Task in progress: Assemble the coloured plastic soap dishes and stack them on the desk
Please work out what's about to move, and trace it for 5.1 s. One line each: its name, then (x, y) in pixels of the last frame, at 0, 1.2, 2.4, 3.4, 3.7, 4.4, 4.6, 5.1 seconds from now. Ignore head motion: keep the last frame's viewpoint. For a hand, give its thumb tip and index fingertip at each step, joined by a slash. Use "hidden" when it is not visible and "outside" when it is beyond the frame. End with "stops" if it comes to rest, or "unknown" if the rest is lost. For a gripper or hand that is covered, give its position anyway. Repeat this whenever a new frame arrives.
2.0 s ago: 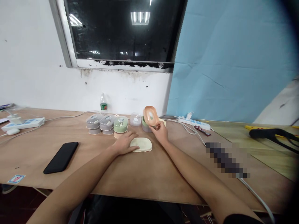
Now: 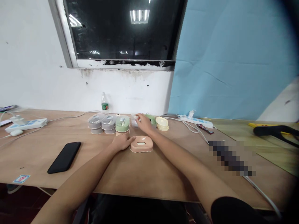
peach soap dish tray: (142, 144) (145, 146) (145, 145) (141, 139) (140, 139) (99, 107) (93, 114) (95, 116)
clear soap dish lid: (135, 120) (145, 137) (145, 140) (141, 136) (140, 136) (98, 105) (92, 112) (95, 114)
left hand: (135, 136)/(129, 143) (139, 139)/(137, 130) (138, 150)/(138, 134) (139, 147)/(137, 132) (140, 149)/(140, 132) (105, 118)/(94, 107) (98, 120)/(86, 112) (98, 118)/(82, 112)
right hand: (137, 119)/(136, 115) (149, 131)/(150, 136) unknown

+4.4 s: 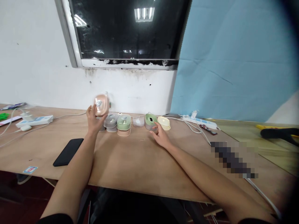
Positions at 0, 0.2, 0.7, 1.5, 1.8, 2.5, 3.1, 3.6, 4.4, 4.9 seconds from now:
peach soap dish tray: (101, 105) (96, 112) (98, 114) stops
clear soap dish lid: (101, 103) (95, 110) (98, 112) stops
cream soap dish base: (164, 121) (164, 121) (164, 120) (165, 117) (149, 128) (145, 139) (144, 139) (143, 147) hidden hidden
green soap dish tray: (151, 119) (151, 119) (151, 119) (151, 119) (151, 119) (152, 121) (149, 122) (143, 140) stops
clear soap dish lid: (138, 121) (138, 121) (138, 121) (138, 121) (138, 121) (138, 121) (138, 121) (138, 121) (139, 119) (148, 112)
left hand: (108, 116)/(97, 105) (100, 119)/(89, 110) (100, 117)/(86, 110) (142, 145)/(144, 134) (141, 143)/(141, 128) (140, 146)/(142, 144) (140, 137)/(138, 124) (139, 140)/(135, 136) stops
right hand: (152, 132)/(154, 123) (151, 132)/(153, 123) (160, 127)/(161, 121) (168, 122)/(170, 123) (156, 127)/(156, 132) (155, 128)/(155, 125) (158, 126)/(159, 126) (150, 137)/(157, 143) (142, 122)/(144, 120) (149, 122)/(151, 122)

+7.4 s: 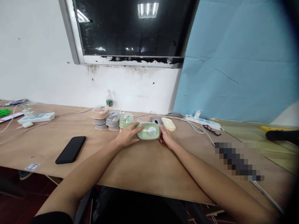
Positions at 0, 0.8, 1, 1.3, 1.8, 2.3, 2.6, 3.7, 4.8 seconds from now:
green soap dish tray: (148, 132) (114, 114) stops
clear soap dish lid: (149, 130) (114, 111) stops
cream soap dish base: (168, 124) (168, 124) (168, 124) (169, 122) (168, 124) (149, 122) (143, 130) (147, 145) (146, 145)
grey soap dish tray: (156, 121) (156, 121) (156, 121) (156, 121) (156, 121) (156, 121) (156, 121) (156, 122) (148, 127)
left hand: (140, 139)/(143, 127) (118, 119)/(109, 110) (119, 118)/(109, 109) (129, 124)/(127, 117) (142, 144)/(142, 140) (141, 139)/(138, 121) (138, 135)/(135, 119) (138, 141)/(138, 139) unknown
right hand: (160, 126)/(156, 132) (153, 132)/(152, 134) (153, 132)/(152, 132) (161, 127)/(162, 125) (167, 129)/(169, 128) (155, 133)/(158, 132) (153, 137)/(153, 135) (158, 130)/(159, 124) (158, 129)/(158, 137)

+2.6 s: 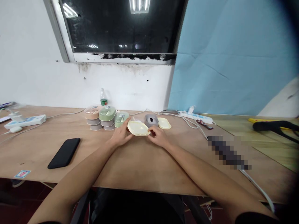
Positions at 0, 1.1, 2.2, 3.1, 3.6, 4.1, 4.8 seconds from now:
cream soap dish base: (138, 128) (143, 143) (143, 143) (143, 143) (147, 145) (144, 146) (143, 147)
grey soap dish tray: (151, 119) (151, 120) (143, 125) (140, 145) (144, 137) (145, 136) (143, 139)
left hand: (133, 133)/(130, 118) (134, 139)/(134, 138) unknown
right hand: (149, 135)/(149, 132) (154, 127)/(155, 121) (154, 126)/(154, 134) (146, 135)/(145, 136) (154, 131)/(150, 129) (151, 130)/(148, 131) (149, 132)/(151, 136)

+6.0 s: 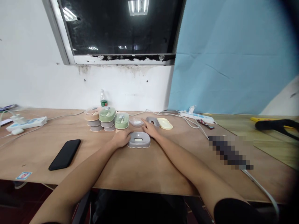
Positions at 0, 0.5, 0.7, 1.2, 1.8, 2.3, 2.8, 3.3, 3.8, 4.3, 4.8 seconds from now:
grey soap dish tray: (139, 140) (140, 139) (142, 140) (141, 140) (141, 140) (140, 139) (141, 139) (141, 137) (139, 127) (122, 118) (121, 117)
clear soap dish lid: (137, 121) (144, 120) (142, 126) (141, 129) (141, 135) (140, 136) (141, 135) (141, 134) (139, 125) (122, 114) (121, 114)
left hand: (129, 136)/(134, 132) (132, 136)/(133, 127) (136, 135)/(133, 124) (134, 132)/(133, 123) (134, 133)/(134, 130) (133, 133)/(133, 130) (133, 132)/(134, 130) (137, 143)/(136, 128) (135, 137)/(135, 123) (127, 124)/(118, 113) (124, 121)/(117, 112)
right hand: (143, 127)/(141, 121) (149, 125)/(150, 124) (155, 128)/(154, 127) (152, 127)/(155, 135) (149, 133)/(155, 138) (148, 141)/(155, 139) (147, 141)/(155, 139) (149, 131)/(154, 138) (151, 129)/(153, 136) (148, 133)/(154, 137) (147, 133)/(151, 136)

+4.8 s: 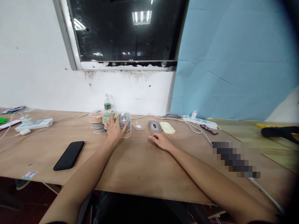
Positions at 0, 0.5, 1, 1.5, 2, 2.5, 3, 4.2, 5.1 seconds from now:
clear soap dish lid: (139, 126) (139, 126) (141, 129) (145, 135) (144, 137) (138, 135) stops
grey soap dish tray: (155, 126) (155, 126) (155, 126) (154, 126) (155, 126) (153, 127) (150, 129) stops
left hand: (127, 124)/(120, 115) (125, 125)/(120, 115) (136, 136)/(136, 129) (143, 150)/(145, 140) (142, 148)/(139, 141) (137, 141)/(136, 139) (136, 140)/(137, 138) (134, 139)/(137, 137) (136, 141)/(136, 137)
right hand: (150, 137)/(153, 140) (147, 137)/(148, 137) (141, 135)/(143, 133) (156, 132)/(156, 128) (162, 130)/(162, 128) (158, 133)/(159, 131) (158, 134)/(156, 131) (155, 133)/(155, 133) (163, 131)/(165, 128)

